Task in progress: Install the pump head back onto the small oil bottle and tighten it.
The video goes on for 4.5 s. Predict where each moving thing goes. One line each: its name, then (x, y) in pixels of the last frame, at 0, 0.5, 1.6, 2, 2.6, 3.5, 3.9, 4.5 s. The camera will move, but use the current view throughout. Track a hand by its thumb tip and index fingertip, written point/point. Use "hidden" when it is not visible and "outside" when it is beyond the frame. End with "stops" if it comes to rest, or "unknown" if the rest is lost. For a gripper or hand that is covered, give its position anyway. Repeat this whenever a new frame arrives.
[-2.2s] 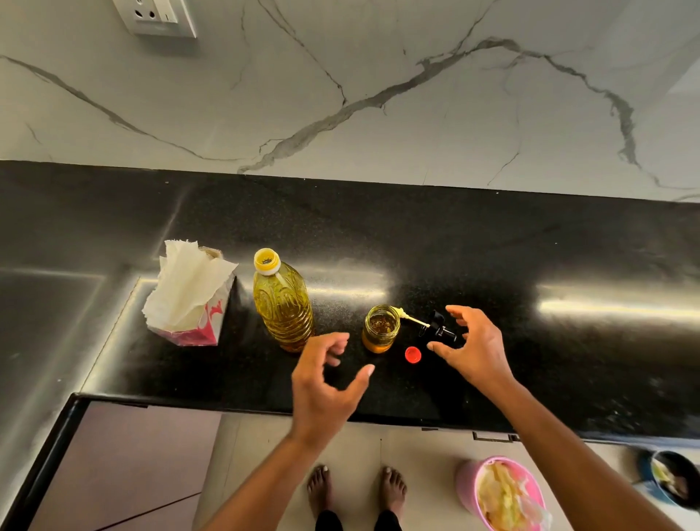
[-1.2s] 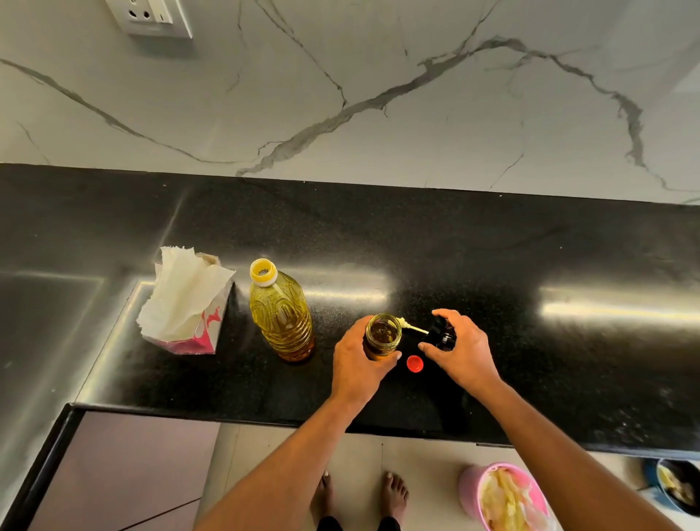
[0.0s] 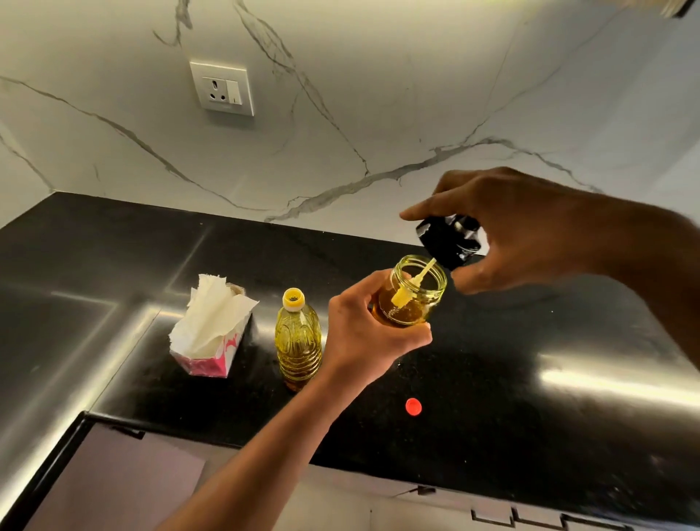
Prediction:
small glass oil bottle: (408, 294) (405, 263) (406, 226) (403, 225) (415, 240) (389, 352) (387, 366) (384, 369)
black pump head: (448, 239) (433, 220) (431, 163) (426, 161) (434, 175) (406, 332) (400, 346) (397, 349)
left hand: (430, 328)/(412, 284) (434, 291)/(412, 255) (439, 251)/(410, 219) (435, 250)/(407, 222) (443, 256)/(419, 221) (408, 365)/(395, 326) (400, 377)/(393, 342) (389, 382)/(389, 345)
right hand: (446, 287)/(401, 213) (440, 266)/(379, 201) (415, 207)/(392, 158) (427, 214)/(381, 126) (385, 211)/(417, 163) (389, 364)/(399, 323) (388, 375)/(395, 339) (381, 378)/(393, 342)

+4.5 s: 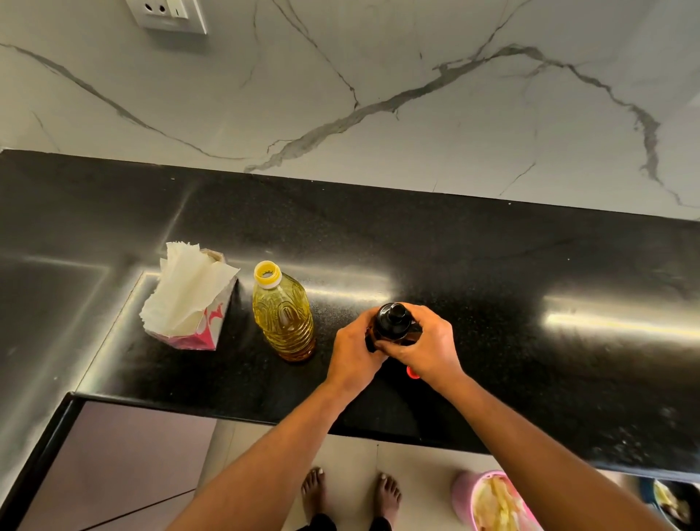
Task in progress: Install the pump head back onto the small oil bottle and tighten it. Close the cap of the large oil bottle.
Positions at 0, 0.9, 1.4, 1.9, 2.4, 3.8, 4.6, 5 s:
red bottle cap: (412, 373) (419, 367) (385, 258) (254, 273) (261, 274) (265, 269) (272, 271) (275, 270)
large plastic oil bottle: (283, 313) (283, 313) (273, 318) (269, 323) (270, 321) (262, 317) (261, 319) (276, 314)
left hand: (388, 348)/(387, 310) (292, 316)/(206, 278) (292, 288)/(256, 260) (293, 295)/(268, 266) (300, 301)/(270, 266) (292, 304)/(271, 268) (292, 305)/(275, 268) (300, 323)/(251, 268)
right hand: (379, 347)/(391, 307) (411, 372)/(418, 358) (375, 267)/(388, 242) (250, 286)/(262, 264) (255, 285)/(263, 260) (248, 285)/(257, 251) (256, 280)/(268, 255) (316, 299)/(344, 261)

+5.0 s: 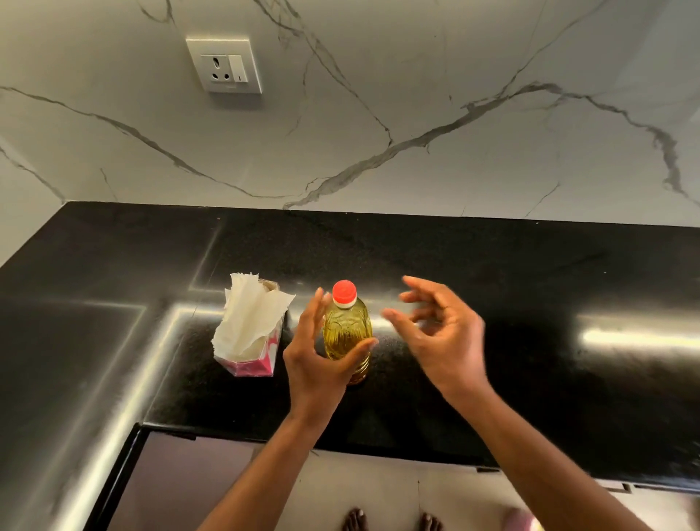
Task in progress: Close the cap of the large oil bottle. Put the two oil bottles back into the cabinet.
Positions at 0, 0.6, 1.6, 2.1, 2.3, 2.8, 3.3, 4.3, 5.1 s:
small glass oil bottle: (440, 359) (440, 359) (446, 356) (494, 276) (537, 204) outside hidden outside hidden
black pump head: (452, 334) (452, 334) (456, 335) (526, 234) (597, 124) hidden hidden outside hidden
red bottle cap: (345, 291) (339, 296) (345, 285) (342, 120) outside hidden hidden hidden hidden
large plastic oil bottle: (348, 333) (347, 337) (352, 331) (362, 239) (383, 143) outside hidden outside hidden
left hand: (373, 339)/(321, 291) (382, 364)/(339, 333) (384, 364)/(353, 335) (404, 298)/(365, 261) (435, 232)/(388, 184) outside outside outside unknown
right hand: (390, 315)/(411, 279) (433, 380)/(461, 339) (428, 371)/(443, 337) (469, 304)/(492, 252) (498, 237)/(530, 182) outside outside outside unknown

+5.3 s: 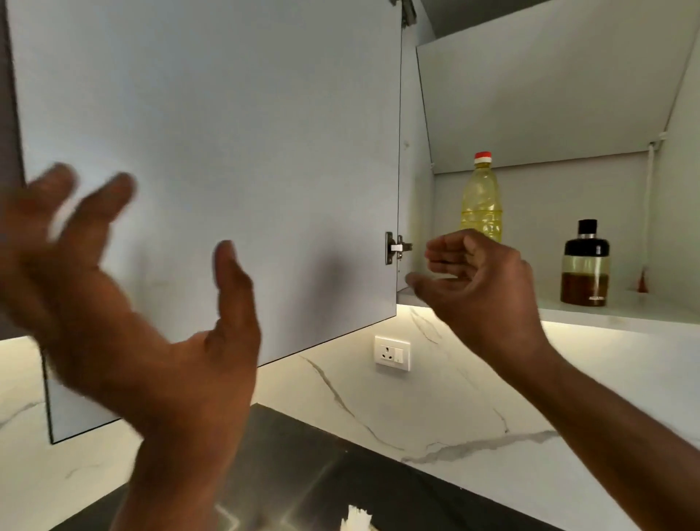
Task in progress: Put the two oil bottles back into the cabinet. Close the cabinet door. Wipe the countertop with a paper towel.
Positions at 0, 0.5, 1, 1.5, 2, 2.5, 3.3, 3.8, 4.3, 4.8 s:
cabinet door: (219, 181) (232, 174) (292, 176) (489, 180) (591, 197) (577, 189) (531, 220) (520, 244) (520, 257) (523, 322)
right hand: (409, 277)/(431, 249) (351, 303)/(365, 272) (369, 301)/(386, 268) (641, 291)/(619, 250) outside outside (699, 356)/outside (686, 348)/outside (680, 351)/outside (659, 475)/(678, 445)

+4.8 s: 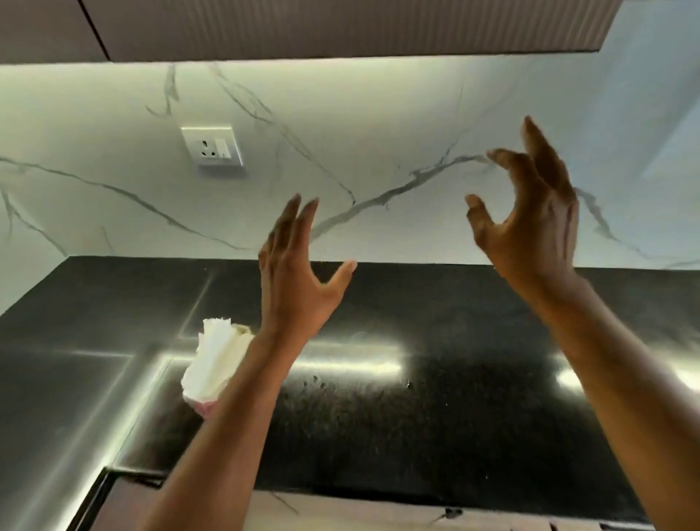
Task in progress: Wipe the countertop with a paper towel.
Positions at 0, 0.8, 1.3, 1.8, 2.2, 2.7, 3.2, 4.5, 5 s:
white paper towel: (224, 363) (224, 363) (233, 351) (256, 341) (328, 352) (362, 378) (427, 380) (413, 401) (426, 399)
left hand: (352, 258)/(310, 196) (234, 385)/(219, 362) (236, 374)/(223, 358) (263, 376)/(249, 347) (320, 359)/(311, 347) (362, 384)/(360, 370) (372, 414)/(355, 382) (354, 484)/(319, 387) (355, 482)/(319, 386)
right hand: (475, 199)/(497, 164) (250, 371)/(253, 352) (236, 364)/(247, 352) (277, 343)/(277, 338) (345, 343)/(341, 339) (371, 374)/(381, 359) (434, 379)/(437, 378) (386, 448)/(402, 397) (399, 447)/(413, 397)

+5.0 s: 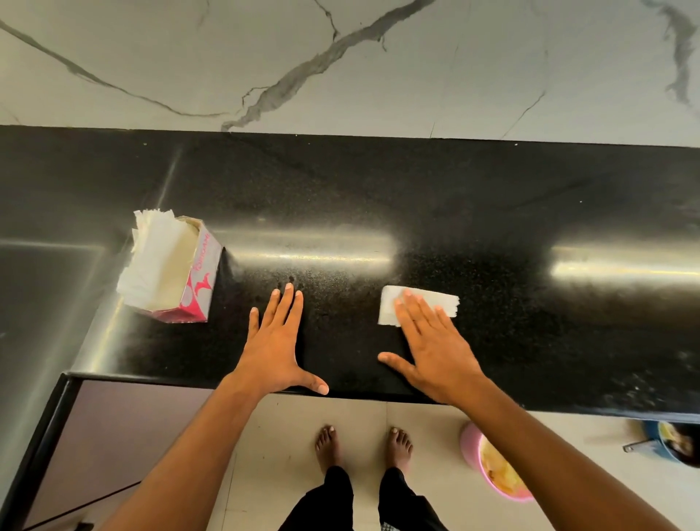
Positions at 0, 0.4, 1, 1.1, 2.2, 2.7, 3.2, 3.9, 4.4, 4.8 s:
white paper towel: (418, 305) (416, 309) (428, 291) (414, 285) (430, 300) (443, 277) (436, 281) (396, 327) (388, 304) (367, 261)
left hand: (334, 387)/(295, 289) (332, 386)/(294, 287) (333, 385)/(296, 288) (337, 380)/(295, 288) (343, 370)/(303, 296) stops
right hand: (383, 352)/(402, 299) (380, 368)/(401, 304) (392, 329)/(416, 284) (373, 320)/(402, 278) (408, 326)/(416, 296) (411, 298)/(433, 274) (403, 299)/(420, 279) (376, 376)/(382, 333) (365, 356)/(372, 306) (339, 295)/(352, 256)

